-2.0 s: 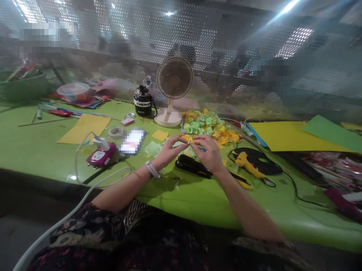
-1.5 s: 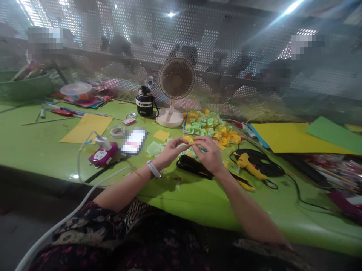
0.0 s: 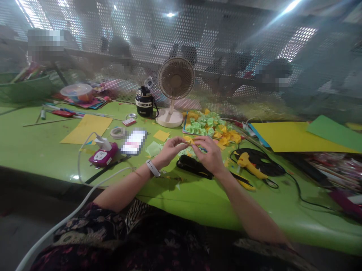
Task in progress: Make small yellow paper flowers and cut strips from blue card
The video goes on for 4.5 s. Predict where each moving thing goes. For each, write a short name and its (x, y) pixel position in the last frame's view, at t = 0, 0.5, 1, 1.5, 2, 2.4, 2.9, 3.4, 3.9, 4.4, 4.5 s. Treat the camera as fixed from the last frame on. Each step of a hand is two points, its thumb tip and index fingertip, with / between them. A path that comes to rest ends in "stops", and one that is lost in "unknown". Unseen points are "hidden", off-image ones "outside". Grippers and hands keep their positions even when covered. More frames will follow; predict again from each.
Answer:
left hand: (190, 145)/(186, 143) (190, 145)/(186, 145) (189, 144)/(185, 143) (189, 144)/(185, 140) (190, 145)/(184, 144) (191, 146)/(185, 144) (190, 145)/(184, 144) (186, 141)/(182, 137) (189, 146)/(183, 141) stops
right hand: (193, 145)/(191, 146) (193, 145)/(191, 146) (193, 145)/(192, 146) (195, 143)/(195, 143) (190, 146)/(188, 143) (190, 145)/(188, 145) (195, 142)/(193, 143) (200, 140)/(200, 140) (193, 143)/(194, 145) (207, 138)/(206, 137) (222, 140)/(221, 138)

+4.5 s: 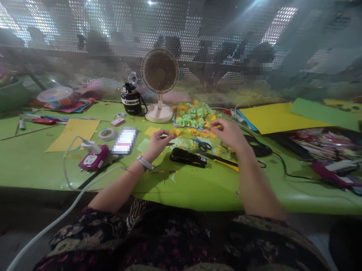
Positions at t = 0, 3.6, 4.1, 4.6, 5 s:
yellow hot glue gun: hidden (202, 143) (201, 143) (198, 146) (238, 135)
left hand: (178, 134)/(171, 135) (182, 140)/(177, 143) (182, 140)/(176, 143) (180, 137)/(175, 140) (178, 132)/(174, 135)
right hand: (211, 129)/(211, 127) (192, 146)/(195, 147) (192, 147)/(197, 150) (195, 151)/(201, 152) (232, 143)/(239, 140)

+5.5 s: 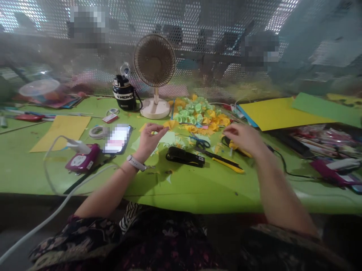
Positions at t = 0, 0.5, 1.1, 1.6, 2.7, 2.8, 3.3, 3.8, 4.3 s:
small yellow paper flower: (169, 125) (170, 126) (172, 129) (174, 133) (173, 131) stops
left hand: (168, 129)/(165, 131) (173, 129)/(168, 133) (175, 132)/(170, 133) (178, 137)/(170, 136) (175, 134)/(171, 135) (175, 135)/(171, 135) (174, 134)/(170, 135) (177, 136)/(171, 135) (176, 137)/(171, 132)
right hand: (224, 135)/(223, 134) (183, 146)/(181, 145) (182, 141)/(180, 143) (181, 140)/(179, 142) (180, 137)/(177, 137) stops

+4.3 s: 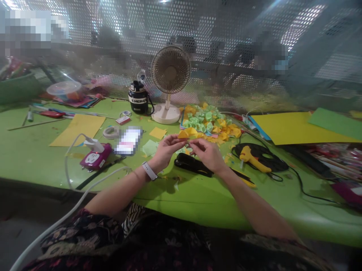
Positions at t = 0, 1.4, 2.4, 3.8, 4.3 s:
small yellow paper flower: (184, 135) (185, 136) (189, 142) stops
left hand: (187, 143)/(181, 137) (185, 137)/(182, 140) (190, 146)/(187, 147) stops

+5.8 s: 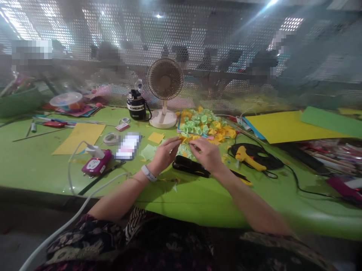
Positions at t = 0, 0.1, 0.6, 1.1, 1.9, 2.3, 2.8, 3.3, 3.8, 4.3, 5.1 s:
small yellow paper square: (156, 138) (156, 138) (156, 138) (156, 138) (156, 138) (156, 138) (156, 138) (157, 128) (172, 141) (177, 143) (180, 143)
left hand: (179, 145)/(184, 141) (178, 145)/(185, 142) (180, 146)/(184, 142) (180, 142)/(178, 142) (173, 136)/(173, 137) (161, 127)/(162, 128) (146, 118)/(147, 118) (148, 119)/(149, 120) (177, 138)/(174, 140) (181, 143)/(182, 143) (185, 148)/(187, 145)
right hand: (191, 145)/(187, 145) (190, 145)/(187, 146) (192, 142)/(191, 144) (190, 144)/(189, 145) (191, 140)/(194, 142) (197, 123)/(199, 125) (169, 139)/(171, 135) (160, 130)/(164, 130) (183, 145)/(183, 141) (182, 147)/(181, 149) (184, 143)/(189, 146)

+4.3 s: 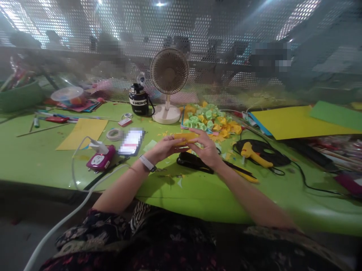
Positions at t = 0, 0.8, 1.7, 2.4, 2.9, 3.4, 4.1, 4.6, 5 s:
small yellow paper square: (184, 139) (187, 139) (190, 138) (191, 138) (191, 139) (187, 137) (194, 136) (186, 141) (185, 141)
left hand: (186, 138)/(187, 139) (191, 144)/(192, 141) (189, 144)/(192, 141) (190, 144)/(192, 134) (189, 143)/(186, 133) (189, 142)/(183, 130) (185, 134)/(182, 138) (184, 135)/(180, 139) (187, 140)/(181, 142)
right hand: (187, 143)/(186, 145) (189, 139)/(194, 142) (190, 140)/(195, 143) (191, 138)/(197, 142) (187, 142)/(191, 145) (187, 142)/(194, 147) (188, 139)/(191, 146) (192, 146)/(188, 137) (193, 146)/(186, 146)

